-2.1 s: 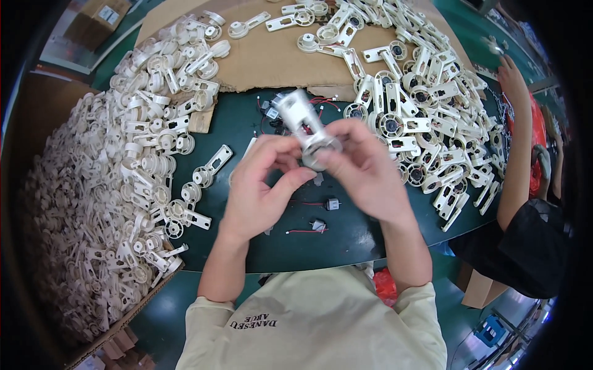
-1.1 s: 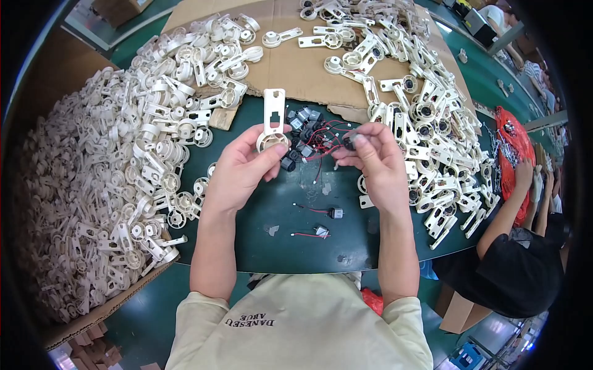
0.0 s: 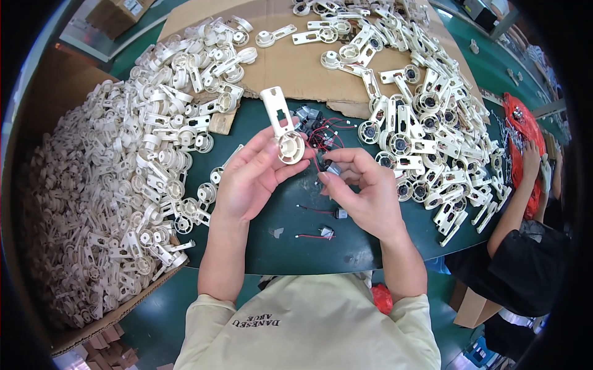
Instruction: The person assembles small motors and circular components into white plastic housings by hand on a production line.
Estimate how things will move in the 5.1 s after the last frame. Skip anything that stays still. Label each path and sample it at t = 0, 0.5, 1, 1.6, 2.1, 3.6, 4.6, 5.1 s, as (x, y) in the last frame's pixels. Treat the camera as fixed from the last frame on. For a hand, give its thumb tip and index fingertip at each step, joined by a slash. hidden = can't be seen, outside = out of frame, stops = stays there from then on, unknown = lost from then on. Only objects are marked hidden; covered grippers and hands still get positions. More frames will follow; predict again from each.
white plastic housing: (284, 127) (316, 141) (314, 142) (305, 144) (319, 143) (394, 107) hidden hidden
white plastic housing: (226, 165) (226, 165) (226, 165) (226, 165) (226, 165) hidden (262, 160) (283, 137)
small wired motor with black cap: (331, 167) (333, 163) (336, 160) (315, 162) (324, 164) hidden hidden hidden
small wired motor with black cap: hidden hidden hidden hidden hidden hidden (329, 168) (318, 181)
left hand: (270, 143)/(289, 122) (312, 167)/(312, 137) (313, 165)/(312, 139) (318, 165)/(319, 139) (317, 171)/(322, 145) (276, 174)/(263, 142) (273, 180)/(260, 160) (268, 155)/(285, 134)
right hand: (323, 179)/(329, 160) (330, 172)/(334, 151) (332, 173)/(341, 155) (329, 173)/(337, 155) (336, 163)/(335, 155) (386, 134)/(398, 120) (323, 177)/(323, 155) (319, 192)/(308, 173)

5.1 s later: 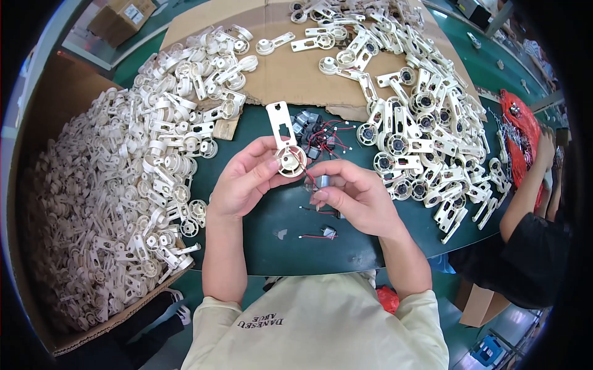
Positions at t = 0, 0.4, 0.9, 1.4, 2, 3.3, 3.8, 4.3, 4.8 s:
white plastic housing: (286, 141) (289, 146) (288, 140) (281, 133) (315, 142) (309, 149) (325, 145) (324, 149) (317, 152)
small wired motor with black cap: (320, 182) (323, 185) (327, 181) (329, 163) (330, 164) (315, 167) (331, 163) (332, 166) (325, 170)
left hand: (272, 158)/(287, 139) (280, 163)/(290, 137) (284, 159)/(283, 139) (280, 153)/(279, 132) (313, 174)/(313, 154) (316, 169)/(319, 150) (325, 177)/(321, 153) (325, 176)/(322, 156) (327, 180)/(318, 164)
right hand: (321, 193)/(310, 175) (320, 196)/(311, 178) (319, 188)/(321, 180) (327, 177)/(328, 155) (325, 176)/(335, 159) (328, 172)/(331, 158) (333, 160)/(334, 148) (334, 161)/(332, 150) (323, 174)/(328, 156)

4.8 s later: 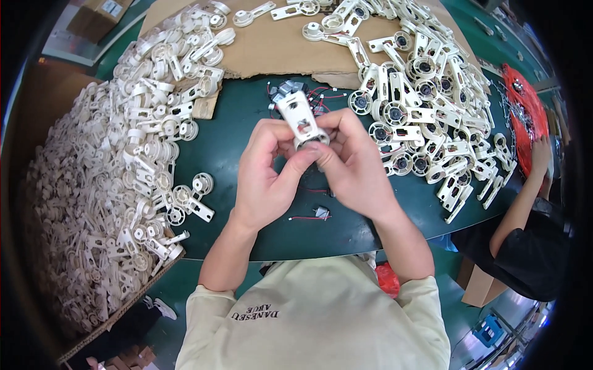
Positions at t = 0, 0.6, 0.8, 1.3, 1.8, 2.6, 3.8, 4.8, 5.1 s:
white plastic housing: (303, 123) (298, 176) (298, 176) (411, 64) hidden hidden hidden hidden hidden
white plastic housing: (201, 186) (210, 179) (219, 162) (229, 135) (229, 113) (262, 104) (293, 115) (305, 117) (308, 118)
white plastic housing: (195, 204) hidden hidden hidden (206, 104) (232, 108) stops
small wired motor with black cap: hidden hidden hidden hidden hidden (358, 137) (337, 145) (324, 138) (316, 140)
left hand: (314, 154)/(304, 136) (212, 189)/(200, 178) (223, 174)/(206, 160) (240, 141)/(224, 120) (242, 129)/(235, 113) (261, 115)/(273, 100) (290, 144)/(283, 113) (307, 156)/(306, 129) (310, 153)/(310, 126)
right hand: (310, 148)/(315, 128) (344, 144)/(346, 120) (321, 173)/(312, 157) (400, 88)/(421, 62) (287, 155)/(291, 133) (345, 136)/(347, 128) (321, 153)/(323, 138) (322, 151)/(329, 133) (319, 153)/(326, 136)

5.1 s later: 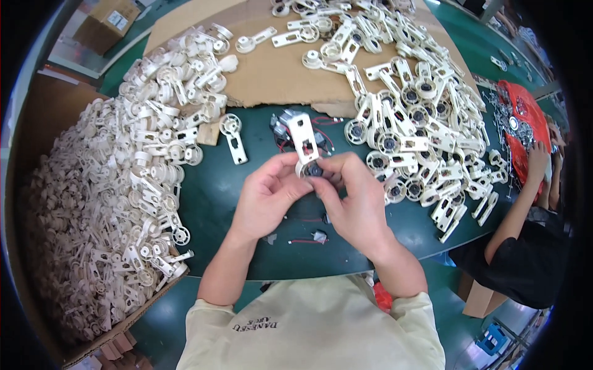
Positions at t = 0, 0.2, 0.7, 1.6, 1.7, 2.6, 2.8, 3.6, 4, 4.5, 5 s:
white plastic housing: (306, 148) (288, 152) (305, 153) (308, 147) (310, 151) hidden hidden hidden hidden hidden hidden
white plastic housing: (233, 138) (233, 138) (233, 138) (233, 138) (233, 138) (251, 130) (248, 139) (259, 163) (254, 138) (270, 142) (265, 142)
small wired motor with black cap: (313, 169) (297, 168) (308, 172) (315, 171) (316, 172) hidden hidden hidden hidden hidden hidden
small wired motor with black cap: hidden hidden hidden hidden hidden hidden (318, 175) (301, 179) (302, 182) (301, 194) (304, 190)
left hand: (308, 182)/(308, 155) (302, 173)/(298, 148) (307, 180)/(310, 154) (311, 182)/(305, 156) (311, 184)/(304, 158) (228, 151)/(234, 129) (228, 143)/(232, 119) (256, 170)/(244, 162) (247, 149)/(267, 131) (252, 151)/(276, 138) (250, 155)/(272, 137)
right hand: (316, 181)/(323, 166) (321, 180)/(316, 163) (323, 174)/(323, 156) (316, 175)/(315, 153) (316, 178)/(314, 155) (347, 163)/(341, 153) (325, 181)/(315, 167) (307, 182)/(300, 168) (303, 185)/(300, 178) (300, 197)/(296, 192) (303, 199)/(300, 186)

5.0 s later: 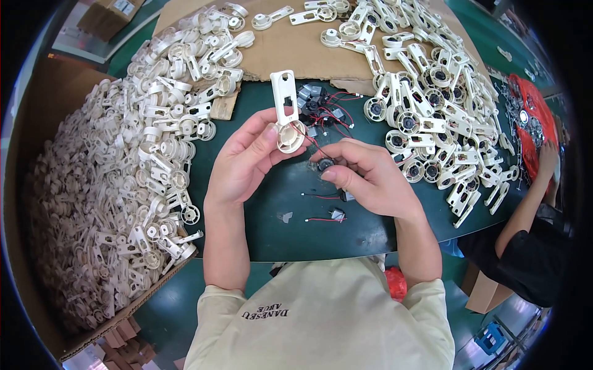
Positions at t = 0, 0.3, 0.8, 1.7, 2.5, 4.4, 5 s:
white plastic housing: (287, 113) (305, 124) (311, 119) (319, 119) (312, 124) (291, 207) (291, 207)
small wired motor with black cap: (325, 166) (327, 167) (338, 150) (336, 139) (317, 144) (295, 194) (295, 194)
left hand: (270, 126)/(291, 110) (291, 144)/(302, 118) (304, 137)/(306, 114) (318, 145)/(323, 121) (325, 147)/(325, 125) (232, 128)/(226, 125) (293, 155)/(279, 145)
right hand: (324, 174)/(321, 162) (326, 177)/(318, 163) (330, 157)/(331, 137) (336, 150)/(340, 133) (335, 152)/(333, 129) (358, 131)/(360, 125) (354, 135)/(344, 123)

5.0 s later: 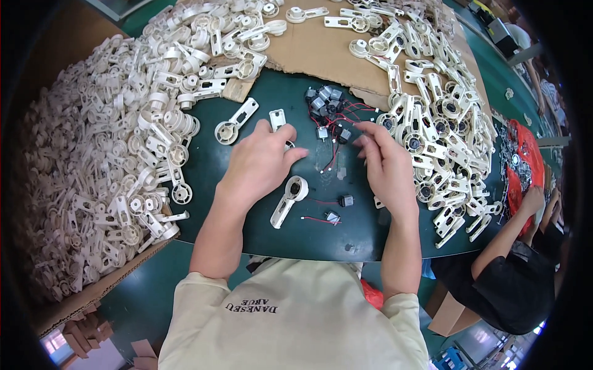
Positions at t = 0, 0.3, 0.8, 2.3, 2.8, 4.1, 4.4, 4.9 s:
white plastic housing: (282, 129) (277, 120) (301, 98) (338, 127) (343, 128) (330, 123) (335, 124) (346, 127)
small wired motor with black cap: (343, 135) (337, 146) (345, 160) (347, 144) (352, 147) (334, 146) (339, 144) (350, 147)
left hand: (299, 151)/(286, 139) (289, 145)/(280, 128) (283, 113)/(295, 94) (327, 160)/(334, 124) (332, 160)/(338, 129) (333, 154)/(337, 128) (339, 148)/(340, 125) (340, 161)/(339, 133)
right hand: (362, 143)/(354, 131) (348, 155)/(341, 139) (343, 171)/(342, 151) (342, 157)/(351, 143) (344, 156)/(358, 144) (343, 159)/(349, 140) (351, 154)/(355, 138) (355, 147)/(351, 127)

